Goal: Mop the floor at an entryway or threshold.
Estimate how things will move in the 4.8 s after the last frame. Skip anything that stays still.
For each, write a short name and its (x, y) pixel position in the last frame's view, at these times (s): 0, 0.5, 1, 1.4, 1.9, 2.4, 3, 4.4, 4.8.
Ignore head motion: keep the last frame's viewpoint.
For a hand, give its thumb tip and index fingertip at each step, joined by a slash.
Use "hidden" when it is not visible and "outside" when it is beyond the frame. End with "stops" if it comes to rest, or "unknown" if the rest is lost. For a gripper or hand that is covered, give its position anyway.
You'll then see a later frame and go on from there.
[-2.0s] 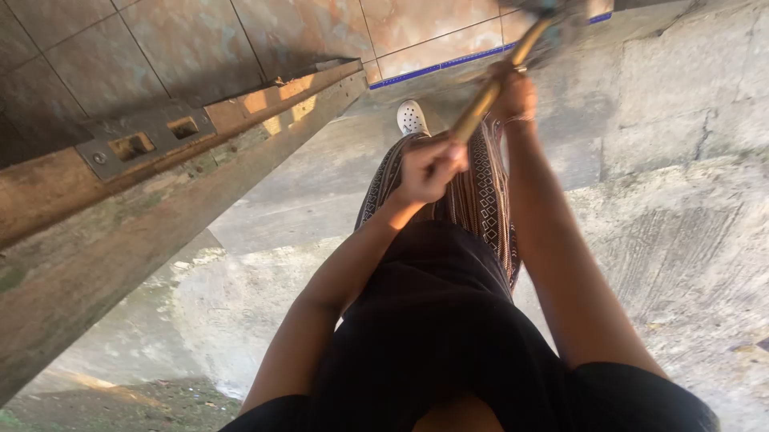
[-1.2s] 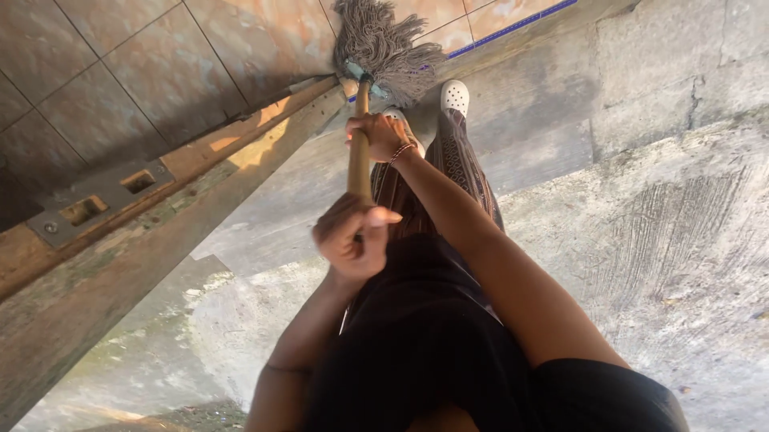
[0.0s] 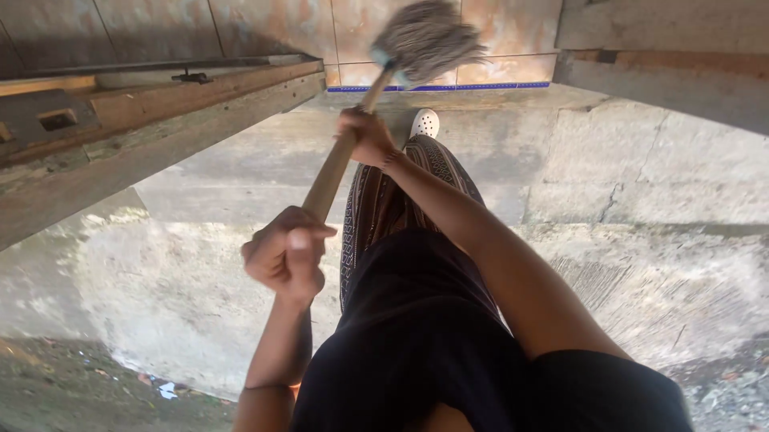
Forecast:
string mop with wooden handle: (376, 91) (358, 53) (373, 7) (425, 60) (397, 44) (360, 24) (283, 47) (336, 73) (453, 15)
left hand: (299, 232)/(325, 237) (309, 165)/(319, 183) (335, 43)/(337, 69) outside/(358, 13) (168, 139)/(257, 165) (335, 128)/(358, 146) (280, 162)/(300, 179) (386, 195)/(364, 214) (484, 157)/(455, 175)
right hand: (332, 136)/(341, 132) (351, 99)/(351, 95) outside (412, 73)/(421, 72) (415, 46)/(435, 44) (369, 42)/(364, 20) (308, 114)/(309, 105) (339, 124)/(343, 120) (471, 47)/(475, 19)

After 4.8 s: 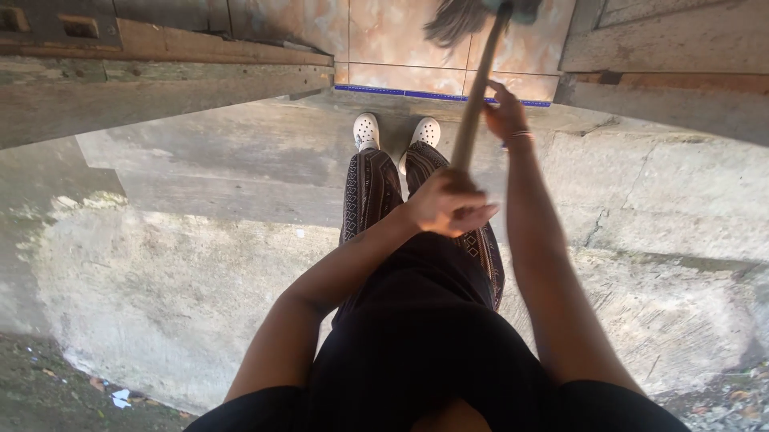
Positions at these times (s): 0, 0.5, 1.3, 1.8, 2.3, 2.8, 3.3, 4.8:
string mop with wooden handle: (481, 82) (530, 113) outside (453, 49) (450, 66) outside (445, 39) (404, 49)
left hand: (495, 207)/(466, 220) (517, 173)/(524, 169) (375, 125)/(382, 115) (341, 83)/(350, 73) (353, 92)/(362, 74) (341, 127)/(347, 121) outside outside
right hand: (479, 100)/(485, 77) (527, 250)/(539, 226) (493, 39)/(497, 25) (504, 174)/(507, 145) (543, 202)/(543, 182) outside (569, 172)/(573, 147) (518, 166)/(519, 142)

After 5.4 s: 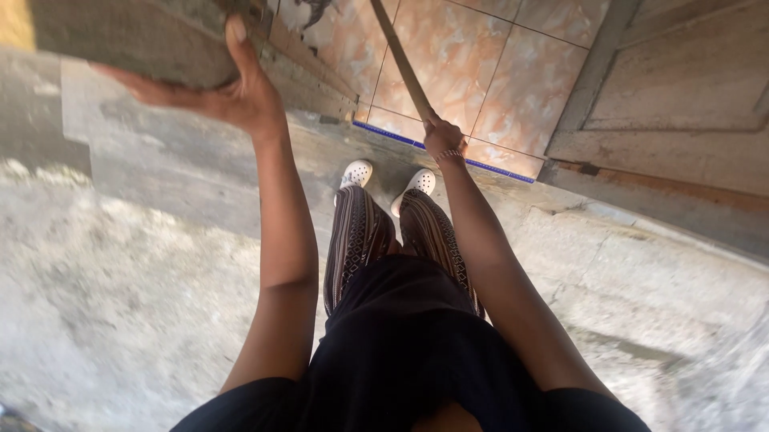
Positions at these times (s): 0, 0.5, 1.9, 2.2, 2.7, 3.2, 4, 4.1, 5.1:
string mop with wooden handle: (396, 50) (464, 132) (508, 188) (495, 224) (550, 188) (518, 112) (482, 221) (488, 225) (540, 104)
left hand: (237, 34)/(126, 84) (451, 170)/(456, 154) (480, 158)/(492, 159) (491, 188)/(502, 188) (483, 187)/(498, 183) (462, 193)/(474, 187) (473, 207)/(488, 203) (471, 203)/(486, 199) (450, 183)/(464, 178)
right hand: (426, 122)/(427, 105) (457, 267)/(462, 253) (461, 284)/(467, 279) (423, 340)/(442, 336) (517, 266)/(527, 262) (507, 189)/(517, 177) (457, 355)/(467, 339) (472, 352)/(480, 331) (530, 136)/(536, 130)

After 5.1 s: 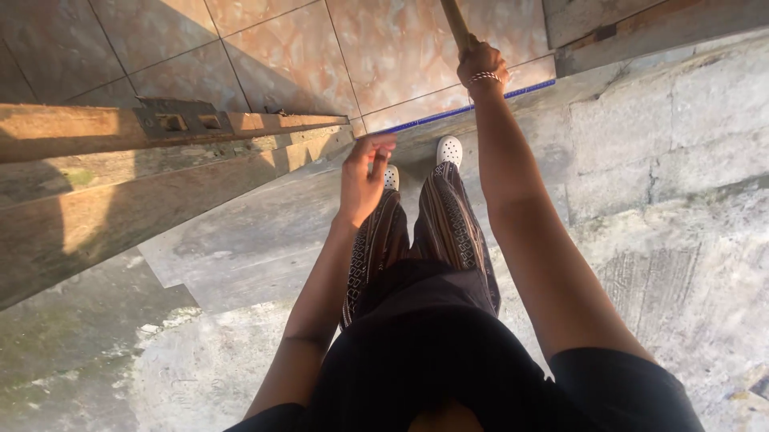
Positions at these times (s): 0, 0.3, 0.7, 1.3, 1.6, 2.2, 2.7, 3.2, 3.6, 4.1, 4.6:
string mop with wooden handle: (454, 19) (467, 53) (474, 138) outside outside (445, 148) (428, 67) (434, 84) (450, 161) (390, 99) (449, 145)
left hand: (385, 153)/(392, 140) (385, 140)/(393, 130) (401, 133)/(408, 124) (352, 156)/(354, 141) (367, 165)/(369, 153) (383, 130)/(388, 117) (359, 139)/(366, 123) (365, 147)/(374, 129) (395, 157)/(404, 142) (375, 137)/(381, 124) (379, 142)/(385, 130)
right hand: (465, 54)/(471, 44) (493, 147)/(501, 128) (486, 288)/(497, 270) (472, 59)/(486, 37) (455, 37)/(466, 7) (507, 307)/(516, 278) (456, 165)/(467, 140) (465, 172)/(469, 150) (537, 296)/(540, 271) (405, 148)/(410, 123) (486, 265)/(495, 245)

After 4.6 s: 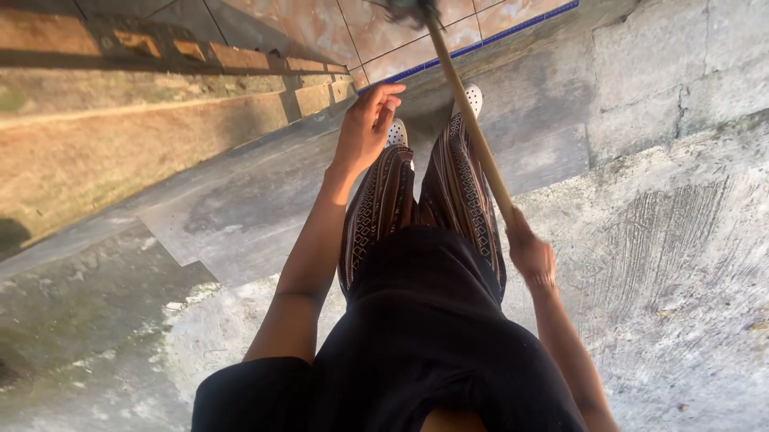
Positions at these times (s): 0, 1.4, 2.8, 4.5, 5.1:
string mop with wooden handle: (461, 101) outside outside (432, 72) (390, 28)
left hand: (394, 101)/(400, 87) (397, 105)/(402, 85) (350, 166)/(343, 150) (416, 193)/(407, 181) (435, 197)/(428, 185)
right hand: (507, 227)/(515, 206) outside (548, 90)/(544, 65) (565, 70)/(572, 61) (467, 44)/(473, 36)

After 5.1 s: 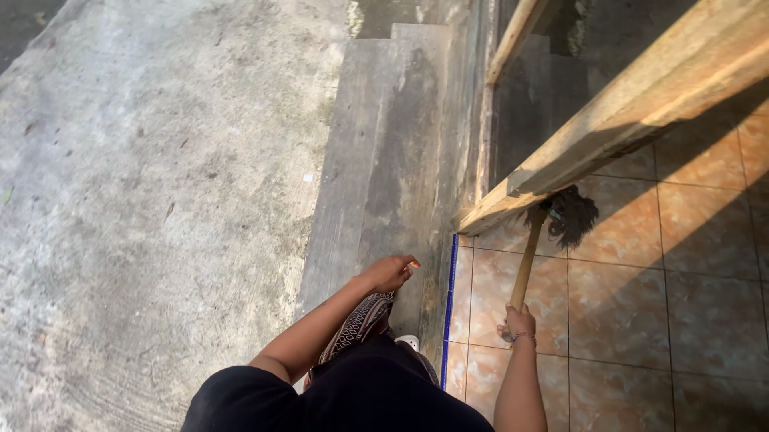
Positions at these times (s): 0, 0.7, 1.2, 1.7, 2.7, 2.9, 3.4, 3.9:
string mop with wooden handle: (531, 246) (464, 292) (522, 189) (506, 242) (547, 196) (530, 194) (465, 298) (517, 246)
left hand: (409, 271)/(417, 264) (458, 282)/(471, 277) (436, 247)/(449, 238) (440, 253)/(454, 245) (402, 241)/(412, 233) (401, 243)/(412, 235) (445, 261)/(460, 255) (434, 254)/(448, 247)
right hand: (507, 301)/(509, 305) (442, 430)/(464, 412) (504, 257)/(513, 252) (483, 363)/(498, 354) (515, 255)/(518, 253) (507, 260)/(519, 251) outside (468, 330)/(482, 325)

